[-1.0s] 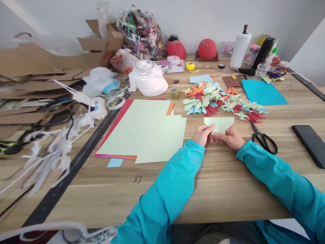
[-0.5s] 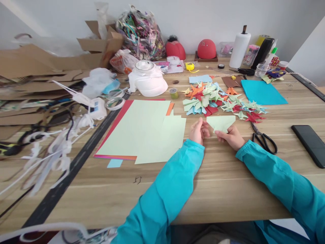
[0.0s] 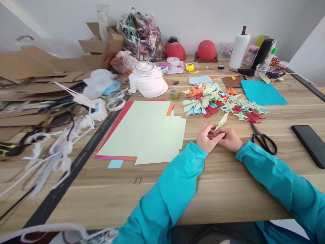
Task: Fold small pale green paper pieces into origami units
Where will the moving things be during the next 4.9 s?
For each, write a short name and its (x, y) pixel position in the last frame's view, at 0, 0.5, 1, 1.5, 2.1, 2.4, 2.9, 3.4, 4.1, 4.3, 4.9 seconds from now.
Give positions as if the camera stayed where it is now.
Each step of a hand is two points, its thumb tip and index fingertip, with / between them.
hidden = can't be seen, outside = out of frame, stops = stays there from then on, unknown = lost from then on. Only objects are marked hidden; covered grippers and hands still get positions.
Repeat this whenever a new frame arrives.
small pale green folded paper: (221, 122) (215, 120) (220, 127) (222, 128) (222, 124) (222, 124) (221, 125) (221, 125) stops
left hand: (223, 134)/(220, 128) (211, 124)/(211, 123) (212, 127)/(213, 122) (219, 133)/(217, 125) (217, 126)/(216, 128) (216, 125)/(216, 127) (218, 127)/(217, 133) (218, 128)/(217, 133) (218, 128)/(217, 132) (219, 130)/(217, 133) (216, 126)/(214, 132)
right hand: (212, 140)/(214, 138) (222, 124)/(224, 123) (223, 125)/(223, 122) (226, 124)/(224, 124) (219, 126)/(220, 127) (219, 126)/(220, 127) (218, 128)/(218, 128) (216, 131)/(219, 134) (218, 129)/(221, 134) (217, 130)/(221, 134) (219, 126)/(223, 132)

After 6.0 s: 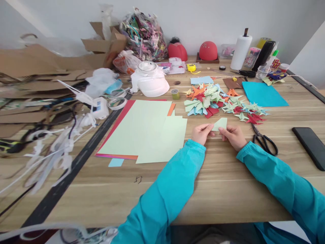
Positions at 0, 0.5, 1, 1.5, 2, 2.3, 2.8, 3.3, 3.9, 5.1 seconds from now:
small pale green folded paper: (220, 125) (219, 124) (220, 127) (221, 132) (222, 133) (221, 124) (219, 123) (218, 131) (217, 134) (218, 131)
left hand: (214, 124)/(215, 126) (220, 130)/(216, 131) (219, 128)/(217, 132) (221, 131)/(220, 136) (219, 128)/(219, 134) (215, 124)/(216, 124) (213, 123)/(214, 119) (215, 132)/(215, 118) (215, 126)/(213, 123) (216, 131)/(218, 125)
right hand: (220, 129)/(221, 136) (221, 127)/(222, 135) (222, 127)/(220, 134) (221, 127)/(222, 132) (225, 123)/(224, 132) (221, 127)/(220, 126) (221, 127)/(220, 127) (220, 126)/(217, 126) (220, 127)/(219, 124) (222, 130)/(220, 126)

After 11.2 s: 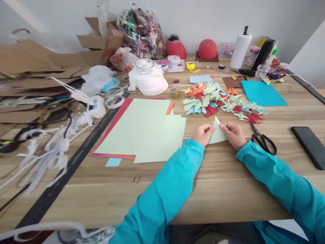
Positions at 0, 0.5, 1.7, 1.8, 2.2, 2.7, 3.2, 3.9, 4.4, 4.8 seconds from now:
small pale green folded paper: (217, 134) (216, 135) (215, 143) (215, 143) (218, 135) stops
left hand: (218, 127)/(214, 132) (219, 128)/(217, 131) (214, 125)/(207, 136) (214, 124)/(207, 135) (220, 129)/(217, 131) (221, 132)/(219, 134) (221, 130)/(219, 132) (219, 129)/(219, 132) (218, 127)/(218, 129) (219, 128)/(216, 133)
right hand: (219, 126)/(220, 131) (219, 126)/(220, 133) (215, 135)/(218, 141) (215, 135)/(218, 141) (218, 127)/(220, 133) (220, 128)/(223, 134) (218, 130)/(218, 137) (220, 127)/(223, 134) (221, 126)/(220, 132) (221, 127)/(219, 132)

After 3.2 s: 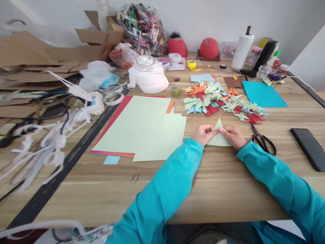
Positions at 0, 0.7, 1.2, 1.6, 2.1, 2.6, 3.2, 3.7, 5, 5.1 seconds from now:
small pale green folded paper: (219, 136) (219, 135) (219, 133) (219, 134) (218, 136) (218, 135) (218, 130) (223, 128) (224, 124) (224, 124)
left hand: (222, 130)/(219, 132) (220, 129)/(220, 132) (219, 127)/(218, 129) (220, 128)/(217, 133) (223, 131)/(220, 133) (222, 131)/(219, 134) (213, 123)/(211, 122) (217, 129)/(213, 125) stops
right hand: (219, 130)/(219, 137) (221, 127)/(224, 134) (222, 127)/(220, 132) (221, 127)/(219, 132) (219, 130)/(220, 137) (221, 127)/(218, 134) (225, 124)/(219, 128) (221, 128)/(220, 125) (236, 124)/(220, 126) (228, 127)/(220, 127)

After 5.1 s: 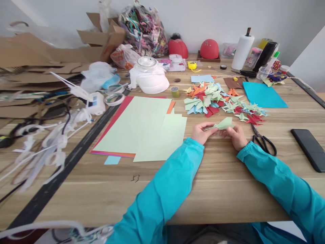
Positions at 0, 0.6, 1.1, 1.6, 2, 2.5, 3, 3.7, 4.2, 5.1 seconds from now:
left hand: (219, 128)/(216, 125) (220, 130)/(217, 130) (220, 129)/(218, 128) (222, 131)/(220, 132) (222, 133)/(221, 134) (219, 127)/(219, 129) (222, 131)/(220, 132) (221, 129)/(219, 131) stops
right hand: (229, 128)/(221, 128) (219, 131)/(222, 131) (221, 128)/(223, 130) (220, 130)/(221, 131) (221, 130)/(223, 131) (222, 127)/(224, 129) (221, 130)/(222, 129) stops

